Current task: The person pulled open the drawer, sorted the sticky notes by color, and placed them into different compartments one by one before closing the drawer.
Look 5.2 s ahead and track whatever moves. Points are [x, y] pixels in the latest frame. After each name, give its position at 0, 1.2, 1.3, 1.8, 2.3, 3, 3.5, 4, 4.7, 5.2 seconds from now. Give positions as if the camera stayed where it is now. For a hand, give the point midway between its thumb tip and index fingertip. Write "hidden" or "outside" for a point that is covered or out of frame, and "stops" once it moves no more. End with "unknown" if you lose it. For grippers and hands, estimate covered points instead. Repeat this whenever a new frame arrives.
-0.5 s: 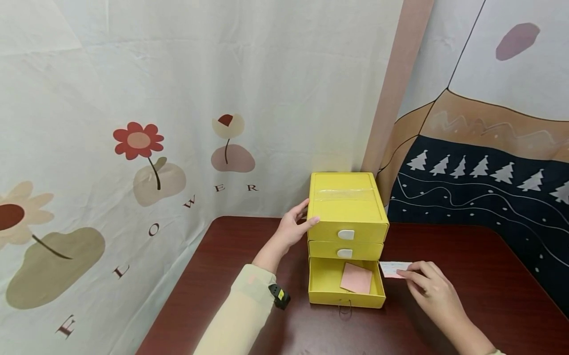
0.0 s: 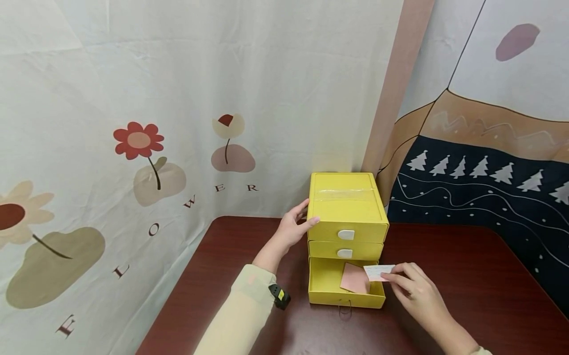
white patterned sticky note pad: [380, 272] [346, 275] [345, 276] [337, 275] stops
right hand: [379, 281] [342, 280] [340, 281] [332, 280] [331, 281] [329, 283] [329, 282] [330, 280] [344, 290] [356, 298]

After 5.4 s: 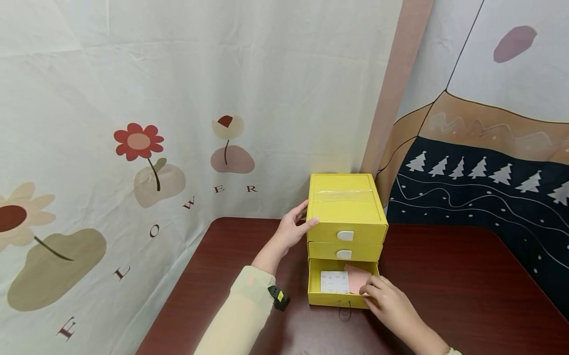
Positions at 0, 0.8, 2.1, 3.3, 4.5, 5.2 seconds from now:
yellow drawer with wire loop handle: [346, 290] [345, 285] [344, 280] [343, 272] [344, 268] [344, 267]
right hand: [355, 299] [354, 291] [356, 293] [351, 280] stops

